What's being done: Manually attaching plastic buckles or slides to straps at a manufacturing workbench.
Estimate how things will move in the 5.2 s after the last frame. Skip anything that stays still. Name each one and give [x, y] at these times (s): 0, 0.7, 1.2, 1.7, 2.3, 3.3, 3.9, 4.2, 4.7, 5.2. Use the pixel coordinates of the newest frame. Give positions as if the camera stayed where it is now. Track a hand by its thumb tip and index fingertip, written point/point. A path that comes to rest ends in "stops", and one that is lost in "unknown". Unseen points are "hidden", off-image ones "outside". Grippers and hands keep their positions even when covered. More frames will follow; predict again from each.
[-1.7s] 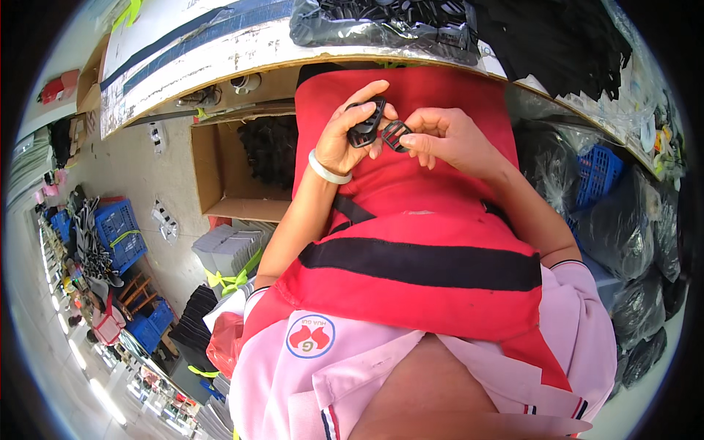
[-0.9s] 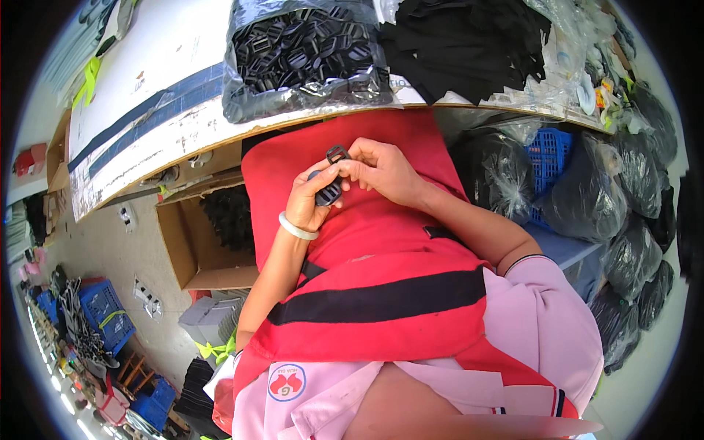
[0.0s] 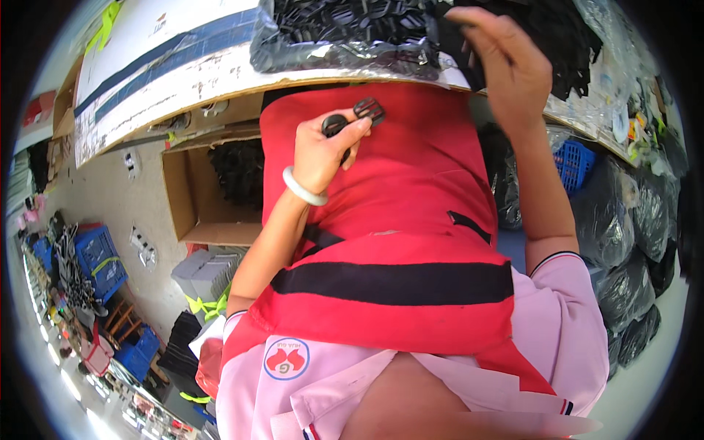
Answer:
handful of black plastic buckles: [334, 128] [338, 127] [352, 146] [328, 136] [334, 140] [321, 180] [296, 185] [308, 171] [326, 173] [334, 173]
black plastic buckle: [370, 111] [367, 108] [370, 125] [361, 121] [364, 124] [360, 171] hidden hidden hidden hidden
short black strap: [462, 53] [409, 151] [397, 143] [376, 124] [373, 147] [359, 161] hidden hidden hidden hidden
left hand: [366, 123]/[368, 129] [363, 123]/[362, 116] [366, 134]/[362, 123] [352, 121]/[357, 117] [358, 129]/[358, 121] [354, 179]/[354, 169] [318, 187]/[304, 145] [334, 172]/[333, 143] [340, 148]/[347, 141] [343, 140]/[353, 141]
right hand: [458, 36]/[452, 21] [384, 117]/[385, 126] [378, 112]/[370, 113] [381, 128]/[377, 121] [375, 139]/[383, 144] [366, 142]/[368, 130] [319, 180]/[311, 170] [349, 139]/[342, 146] [406, 106]/[403, 113] [490, 43]/[494, 32]

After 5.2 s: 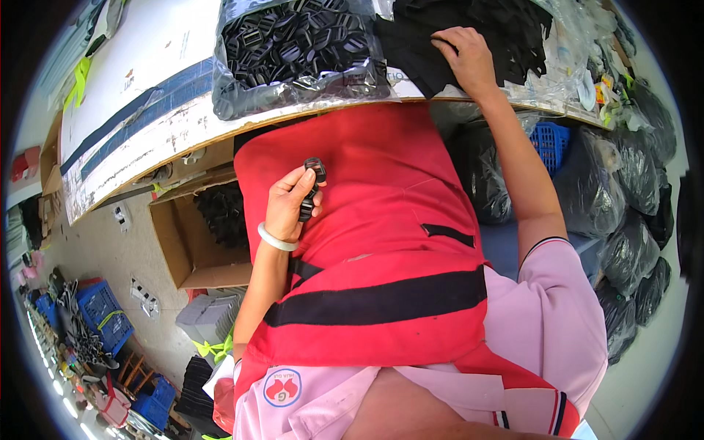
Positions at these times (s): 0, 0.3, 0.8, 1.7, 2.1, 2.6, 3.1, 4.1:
handful of black plastic buckles: [307, 205] [310, 191] [297, 177] [311, 193] [298, 178] [295, 180] [296, 205] hidden
black plastic buckle: [316, 169] [323, 154] [317, 148] [324, 158] [322, 157] [316, 158] [331, 188] [336, 205]
short black strap: hidden [431, 53] [365, 179] [332, 169] [335, 173] [324, 173] [331, 200] [329, 178]
left hand: [311, 172]/[320, 171] [319, 162]/[327, 162] [318, 164]/[319, 154] [310, 159]/[319, 154] [317, 160]/[318, 153] [316, 167]/[315, 157] [321, 193]/[323, 181] [326, 212]/[327, 204]
right hand: [436, 46]/[437, 34] [427, 37]/[423, 22] [337, 150]/[339, 164] [332, 160]/[327, 152] [337, 164]/[338, 155] [331, 162]/[331, 150] [334, 175]/[333, 181] [335, 160]/[333, 161]

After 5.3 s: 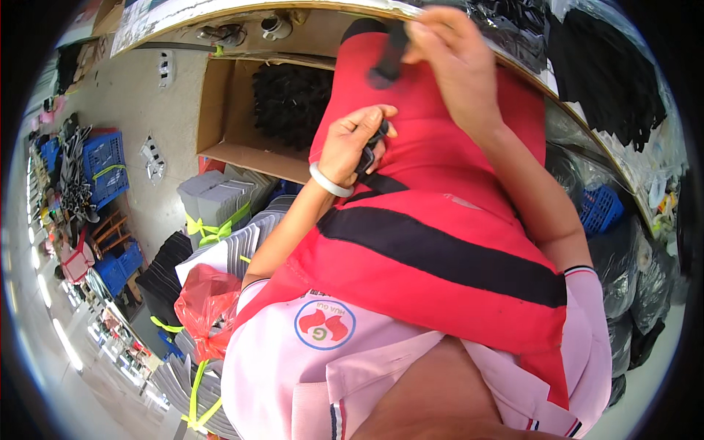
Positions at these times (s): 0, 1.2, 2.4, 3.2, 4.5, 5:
handful of black plastic buckles: [370, 148] [407, 98] [437, 87] hidden hidden [426, 106]
black plastic buckle: hidden [421, 65] [470, 80] [464, 85] [455, 91] [448, 82]
short black strap: hidden hidden [495, 115] [497, 124] [471, 119] [464, 98]
left hand: [381, 112]/[396, 117] [421, 67]/[430, 71] [465, 91]/[464, 83] [460, 95]/[462, 86] [447, 104]/[449, 94] [444, 79]/[449, 81]
right hand: [406, 36]/[405, 27] [468, 87]/[466, 87] [484, 90]/[481, 101] [485, 82]/[481, 95] [467, 87]/[455, 87] [478, 91]/[471, 84]

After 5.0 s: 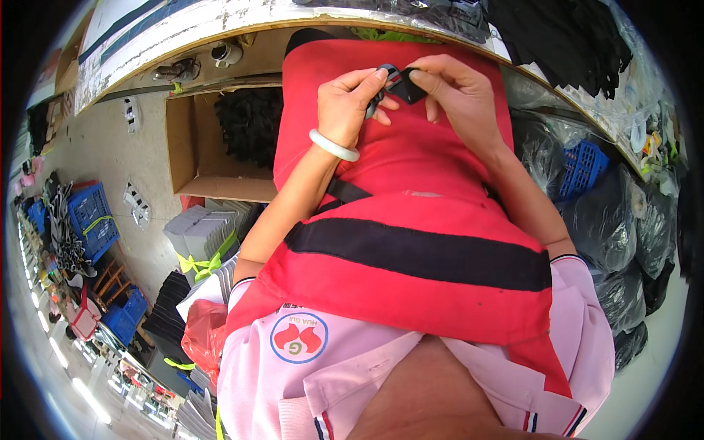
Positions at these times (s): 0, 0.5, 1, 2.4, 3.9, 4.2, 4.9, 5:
handful of black plastic buckles: [373, 106] [361, 95] [358, 103] [347, 127] [351, 138] [362, 127] [389, 105] [386, 98]
black plastic buckle: [389, 76] [395, 77] [390, 88] [383, 119] hidden hidden hidden hidden
short black strap: [408, 88] [400, 94] [396, 102] [390, 114] hidden hidden hidden hidden
black plastic buckle: hidden hidden hidden hidden [376, 107] [376, 98] [416, 74] [415, 67]
short black strap: hidden hidden hidden hidden hidden hidden [468, 106] [450, 118]
left hand: [384, 74]/[391, 74] [393, 87]/[395, 74] [386, 93]/[391, 83] [376, 121]/[383, 116] [366, 103]/[381, 120] [367, 90]/[378, 108] [409, 78]/[414, 79] [409, 79]/[415, 74]
right hand: [419, 78]/[411, 72] [406, 83]/[406, 78] [407, 87]/[399, 93] [415, 78]/[397, 92] [395, 107]/[387, 102] [454, 77]/[451, 69] [458, 65]/[451, 73] [434, 80]/[430, 94]

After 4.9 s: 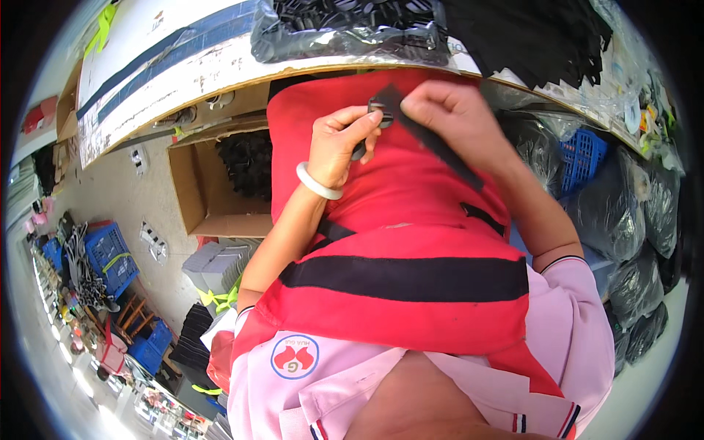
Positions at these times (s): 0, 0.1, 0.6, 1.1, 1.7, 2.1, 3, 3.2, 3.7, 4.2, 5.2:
handful of black plastic buckles: [360, 148] [355, 142] [336, 134] [344, 156] [340, 140] [333, 153] hidden hidden [332, 168] [362, 168] [336, 136]
black plastic buckle: [381, 112] [379, 106] [364, 104] [369, 120] [367, 119] [364, 129] [333, 184] hidden hidden hidden hidden
short black strap: [431, 139] [416, 153] [402, 137] [398, 143] [379, 140] [364, 142] [336, 163] hidden hidden hidden hidden
black plastic buckle: hidden hidden hidden hidden hidden hidden hidden hidden [346, 139] [381, 169] [371, 109]
left hand: [374, 119]/[380, 117] [374, 119]/[380, 112] [362, 119]/[360, 106] [357, 126]/[364, 121] [357, 121]/[361, 114] [357, 140]/[361, 128] [317, 182]/[323, 172] [234, 182]/[229, 162] [316, 126]/[357, 135] [382, 173]/[387, 162] [366, 124]/[369, 116]
right hand: [414, 100]/[411, 108] [394, 119]/[394, 133] [384, 108]/[381, 122] [382, 113]/[373, 116] [381, 132]/[388, 138] [377, 123]/[373, 130] [358, 130]/[357, 124] [352, 143]/[345, 141] [356, 140]/[353, 142] [386, 159]/[390, 161] [388, 118]/[390, 136]

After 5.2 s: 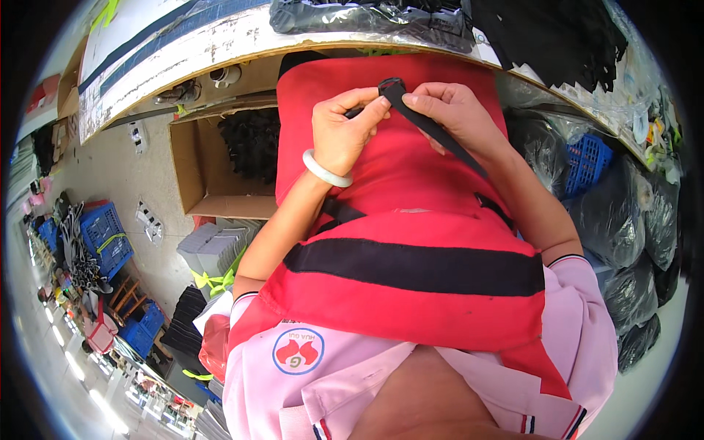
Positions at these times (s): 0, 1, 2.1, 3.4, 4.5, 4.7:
handful of black plastic buckles: [353, 112] [368, 132] hidden [319, 126] [341, 123] [344, 122]
black plastic buckle: [392, 88] [389, 99] [396, 127] hidden hidden hidden
short black strap: [438, 132] [405, 120] [391, 117] hidden hidden hidden
short black strap: hidden hidden hidden [492, 29] [407, 138] [406, 137]
left hand: [386, 102]/[388, 95] [379, 102]/[388, 106] [384, 133]/[393, 125] [330, 124]/[334, 104] [366, 113]/[370, 116] [368, 115]/[370, 118]
right hand: [410, 98]/[410, 115] [400, 102]/[396, 95] [403, 100]/[402, 94] outside [385, 113]/[386, 117] [385, 109]/[385, 115]

